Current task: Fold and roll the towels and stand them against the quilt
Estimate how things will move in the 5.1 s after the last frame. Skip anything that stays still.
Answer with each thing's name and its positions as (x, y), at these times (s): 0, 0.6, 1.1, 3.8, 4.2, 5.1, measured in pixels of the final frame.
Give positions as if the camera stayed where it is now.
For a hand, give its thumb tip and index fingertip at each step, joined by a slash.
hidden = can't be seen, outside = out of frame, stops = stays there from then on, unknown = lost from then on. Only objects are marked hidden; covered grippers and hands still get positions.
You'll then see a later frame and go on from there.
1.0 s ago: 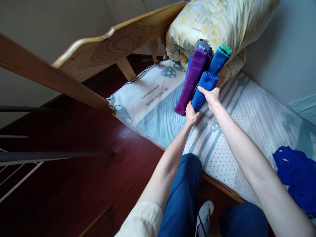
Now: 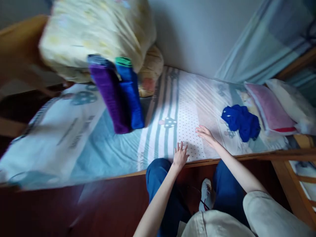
blue towel with white tag: (239, 119) (239, 119) (238, 119) outside outside (234, 212)
left hand: (186, 153)/(187, 144) (192, 157)/(191, 148) (188, 158)/(189, 148) unknown
right hand: (196, 131)/(197, 126) (238, 131)/(237, 127) (236, 121)/(234, 118) outside/(313, 236) outside (304, 183)/(302, 184)

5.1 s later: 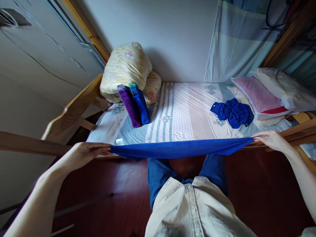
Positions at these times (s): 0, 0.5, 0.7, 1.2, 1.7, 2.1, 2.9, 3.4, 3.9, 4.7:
blue towel with white tag: (182, 149) (188, 126) (186, 114) (183, 123) (183, 127) (183, 128) (180, 124) stops
right hand: (254, 138)/(250, 138) (237, 112)/(233, 113) (235, 109)/(232, 108) (220, 129)/(217, 129) (222, 138)/(217, 137) (219, 137)/(217, 137) (174, 134)/(171, 129) (200, 129)/(198, 125) (215, 128)/(215, 125) (180, 130)/(178, 126)

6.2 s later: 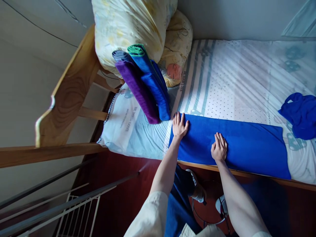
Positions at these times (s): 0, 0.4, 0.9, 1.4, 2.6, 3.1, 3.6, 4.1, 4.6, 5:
blue towel with white tag: (230, 144) (230, 144) (230, 144) (230, 144) (230, 144) (230, 144) (232, 148) (255, 173) hidden hidden
left hand: (187, 120)/(183, 112) (211, 143)/(212, 133) (211, 142)/(212, 132) unknown
right hand: (216, 143)/(214, 133) (215, 142)/(213, 134) (217, 143)/(215, 133) (263, 135)/(268, 126) (224, 175)/(220, 172) (222, 164)/(221, 167) (225, 166)/(222, 168) (251, 186)/(244, 184) outside unknown

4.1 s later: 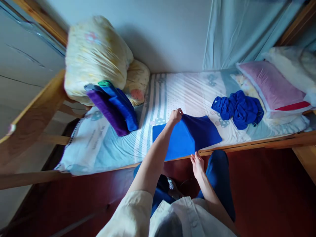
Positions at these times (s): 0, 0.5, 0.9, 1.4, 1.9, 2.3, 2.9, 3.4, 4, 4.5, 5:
blue towel with white tag: (187, 135) (196, 137) (194, 143) (187, 173) (183, 182) (172, 116) (181, 131) (183, 132) stops
left hand: (181, 114)/(183, 114) (166, 105)/(167, 102) (152, 107)/(151, 102) (140, 163)/(143, 151) (147, 148)/(145, 144) (141, 101)/(140, 98) (164, 146)/(164, 143) (164, 151)/(163, 148) (168, 145)/(163, 144) (169, 130)/(164, 130) (168, 118)/(166, 117)
right hand: (195, 150)/(195, 153) (229, 137)/(230, 130) (237, 126)/(238, 118) (234, 157)/(232, 146) (220, 146)/(221, 139) (206, 102)/(209, 99) (199, 142)/(202, 143) (199, 146)/(204, 146) (198, 145)/(204, 145) (195, 129)/(201, 131) (194, 116)/(196, 116)

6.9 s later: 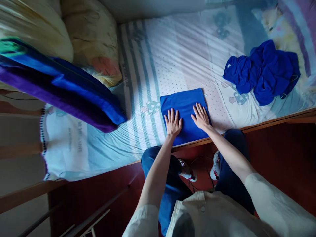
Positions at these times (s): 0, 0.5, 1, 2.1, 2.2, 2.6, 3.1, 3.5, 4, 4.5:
left hand: (181, 118)/(177, 110) (175, 112)/(168, 105) (175, 143)/(168, 136) (171, 146)/(172, 142) (171, 145)/(171, 140) (169, 138)/(169, 137) (168, 137)/(170, 139) (168, 136)/(170, 139) (171, 138)/(169, 133) (174, 143)/(177, 133)
right hand: (191, 114)/(192, 105) (193, 104)/(196, 94) (209, 133)/(208, 125) (213, 133)/(212, 131) (212, 133)/(211, 129) (210, 127)/(211, 125) (210, 125)/(211, 126) (211, 125)/(211, 127) (212, 126)/(211, 124) (213, 132)/(206, 126)

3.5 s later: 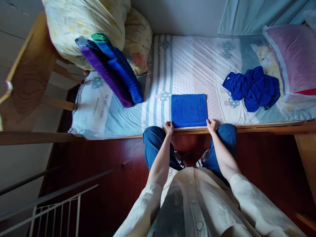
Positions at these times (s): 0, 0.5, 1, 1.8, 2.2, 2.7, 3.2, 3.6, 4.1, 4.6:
left hand: (171, 121)/(172, 124) (174, 122)/(172, 118) (174, 128)/(178, 121) (172, 128)/(176, 123) (173, 128)/(177, 125) (172, 122)/(173, 119) (171, 123)/(171, 123) stops
right hand: (207, 119)/(206, 122) (207, 119)/(206, 118) (207, 125)/(202, 120) (207, 125)/(204, 121) (206, 126)/(202, 122) (205, 122)/(205, 121) stops

